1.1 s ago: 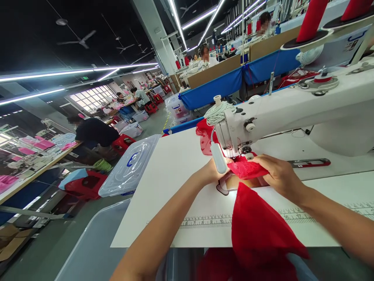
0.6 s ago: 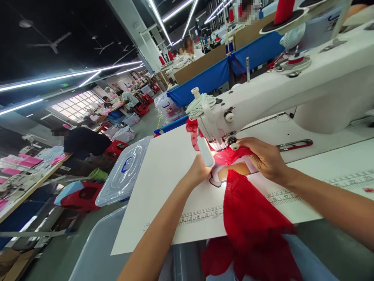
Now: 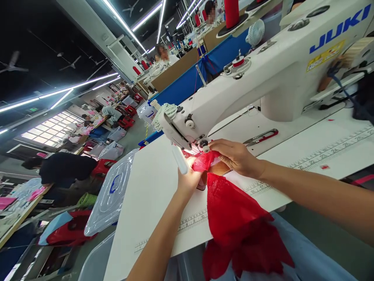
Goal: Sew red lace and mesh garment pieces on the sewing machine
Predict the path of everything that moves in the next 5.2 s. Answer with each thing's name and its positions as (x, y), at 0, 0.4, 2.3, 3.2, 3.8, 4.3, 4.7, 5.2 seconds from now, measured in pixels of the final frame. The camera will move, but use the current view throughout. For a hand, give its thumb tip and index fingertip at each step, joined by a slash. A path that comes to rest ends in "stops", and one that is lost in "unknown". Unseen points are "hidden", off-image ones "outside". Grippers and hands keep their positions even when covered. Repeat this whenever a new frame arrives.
red lace and mesh garment piece: (222, 190) (224, 189) (223, 180) (223, 179) (224, 180) (224, 180) (223, 182) (219, 182)
left hand: (204, 165)/(201, 170) (202, 172)/(204, 176) (219, 191)/(207, 166) (220, 195)/(208, 169) (226, 195)/(212, 171) (216, 184)/(210, 173) (196, 172)/(207, 170) (202, 169)/(201, 177)
right hand: (217, 155)/(207, 154) (221, 157)/(211, 162) (223, 161)/(218, 168) (223, 161)/(223, 171) (229, 163)/(223, 172) (228, 166)/(218, 172) (214, 165)/(225, 171) (210, 167)/(215, 171)

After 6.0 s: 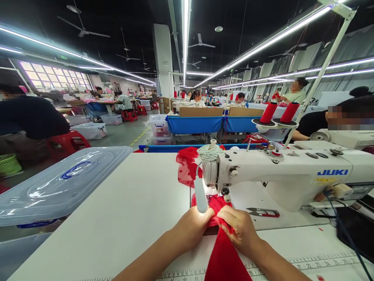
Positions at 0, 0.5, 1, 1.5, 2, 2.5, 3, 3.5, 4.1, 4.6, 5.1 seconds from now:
red lace and mesh garment piece: (222, 233) (221, 230) (226, 234) (222, 238) (226, 238) (227, 238) (228, 239) (226, 236) (225, 236) (226, 244) (225, 243)
left hand: (207, 222)/(203, 221) (213, 219)/(202, 223) (205, 212)/(211, 216) (212, 219)/(208, 225) (217, 238)/(209, 237) (226, 243)/(212, 230) (225, 243)/(212, 228) (222, 239)/(212, 221) (221, 243)/(213, 217) (230, 251)/(215, 219) (225, 248)/(212, 215)
right hand: (221, 217)/(220, 226) (221, 217)/(217, 222) (222, 209)/(221, 215) (224, 219)/(217, 216) (238, 221)/(224, 224) (232, 222)/(222, 225) (236, 222)/(223, 224) (236, 219)/(223, 222) (234, 220)/(221, 220) (239, 227)/(224, 227) unknown

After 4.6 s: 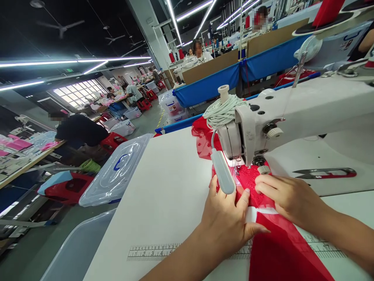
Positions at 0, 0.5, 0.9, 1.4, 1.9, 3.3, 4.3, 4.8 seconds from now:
red lace and mesh garment piece: (266, 217) (266, 217) (264, 216) (263, 215) (259, 212) (262, 212) (259, 211) (258, 209)
left hand: (275, 232)/(247, 191) (267, 224)/(244, 186) (260, 215)/(242, 184) (232, 190)/(235, 201) (240, 189)/(242, 187) (287, 230)/(248, 190) (280, 225)/(250, 184) (281, 224)/(247, 186)

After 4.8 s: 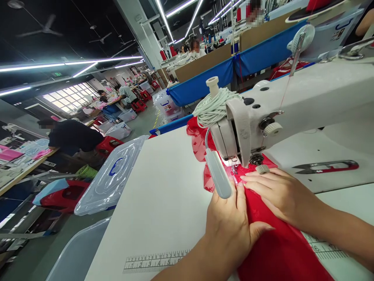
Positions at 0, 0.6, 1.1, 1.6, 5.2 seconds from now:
left hand: (285, 228)/(246, 187) (276, 221)/(244, 188) (264, 213)/(241, 184) (256, 207)/(241, 180) unknown
right hand: (267, 190)/(243, 186) (266, 189)/(241, 184) (266, 185)/(241, 182) (264, 183)/(240, 179) unknown

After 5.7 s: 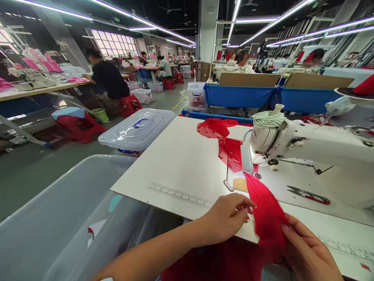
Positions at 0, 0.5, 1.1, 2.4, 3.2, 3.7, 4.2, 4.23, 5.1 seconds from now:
red lace and mesh garment piece: (263, 207) (267, 211) (260, 202) (250, 207) (258, 205) (248, 197) (256, 204) stops
left hand: (244, 211)/(256, 211) (263, 209)/(258, 222) (255, 195)/(260, 194) (260, 189)/(250, 195) (251, 195)/(248, 185) (224, 174)/(227, 178) (251, 193)/(246, 177) (252, 193)/(246, 178) (250, 191)/(250, 177)
right hand: (280, 222)/(272, 215) (284, 226)/(282, 222) (284, 231)/(256, 219) (262, 209)/(255, 209) (271, 180)/(263, 178) (258, 189)/(244, 180) (263, 187)/(247, 179) (263, 187)/(247, 178) (263, 185)/(247, 176)

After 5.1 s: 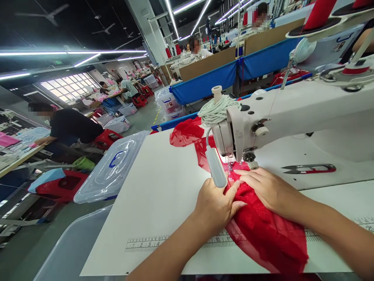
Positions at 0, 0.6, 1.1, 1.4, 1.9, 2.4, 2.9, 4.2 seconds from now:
left hand: (244, 201)/(239, 180) (242, 199)/(238, 179) (242, 201)/(236, 179) (249, 209)/(236, 187) (252, 221)/(239, 187) (256, 220)/(238, 185) (250, 211)/(235, 179) (247, 207)/(235, 188)
right hand: (257, 183)/(236, 179) (257, 182)/(235, 179) (253, 183)/(236, 180) (255, 189)/(239, 189) (255, 191)/(245, 193) (256, 189)/(246, 190) (257, 186)/(240, 183) (259, 193)/(245, 199)

